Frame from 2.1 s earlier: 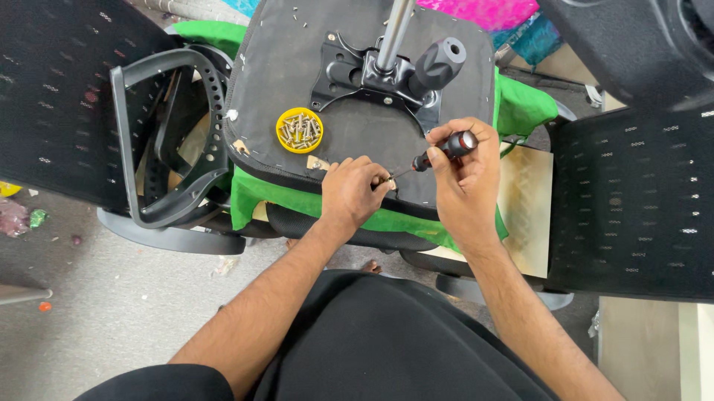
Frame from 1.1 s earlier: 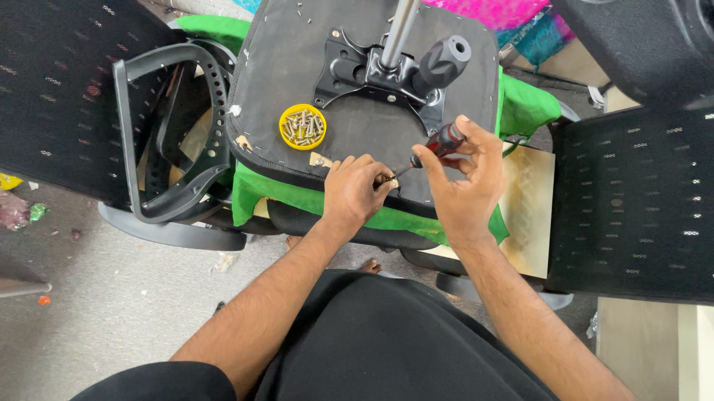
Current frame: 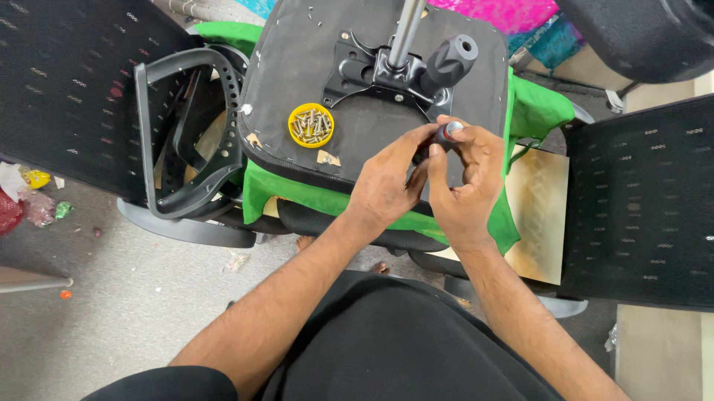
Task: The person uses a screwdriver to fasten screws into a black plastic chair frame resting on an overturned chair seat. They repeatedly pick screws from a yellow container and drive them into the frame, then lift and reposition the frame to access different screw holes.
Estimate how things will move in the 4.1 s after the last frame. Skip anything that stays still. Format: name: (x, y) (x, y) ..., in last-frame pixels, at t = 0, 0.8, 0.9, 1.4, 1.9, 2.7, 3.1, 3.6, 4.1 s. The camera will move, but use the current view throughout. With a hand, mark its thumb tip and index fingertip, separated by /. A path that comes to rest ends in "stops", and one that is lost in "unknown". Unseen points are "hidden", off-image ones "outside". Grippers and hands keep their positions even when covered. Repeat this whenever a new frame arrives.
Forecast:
left hand: (430, 162)/(431, 125) (432, 168)/(436, 131) (430, 160)/(437, 123) (431, 160)/(432, 126) (424, 156)/(423, 107) (434, 164)/(451, 104) (437, 163)/(452, 103) (427, 161)/(456, 105) (430, 157)/(451, 101)

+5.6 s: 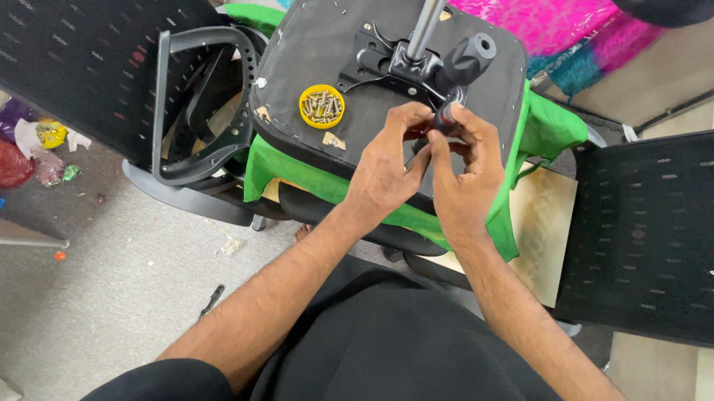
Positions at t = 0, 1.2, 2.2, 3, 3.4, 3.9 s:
left hand: (431, 146)/(425, 110) (434, 149)/(431, 120) (432, 141)/(435, 105) (432, 140)/(428, 113) (431, 141)/(436, 107) (428, 141)/(443, 90)
right hand: (436, 137)/(457, 110) (446, 147)/(455, 117) (443, 138)/(457, 113) (429, 132)/(446, 110) (437, 131)/(455, 104) (440, 133)/(460, 108)

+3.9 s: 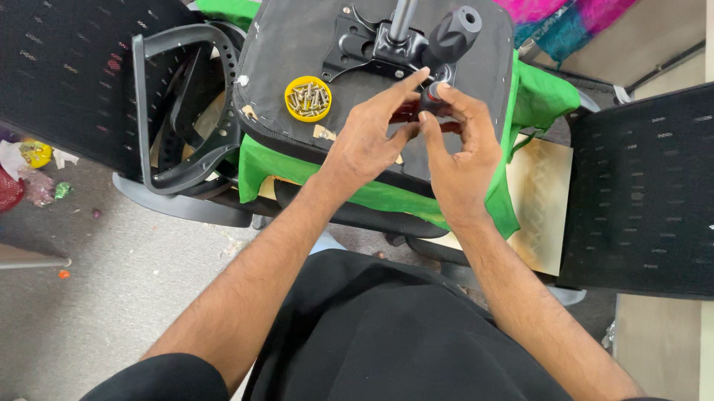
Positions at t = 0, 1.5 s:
left hand: (415, 129)/(424, 74) (430, 125)/(431, 91)

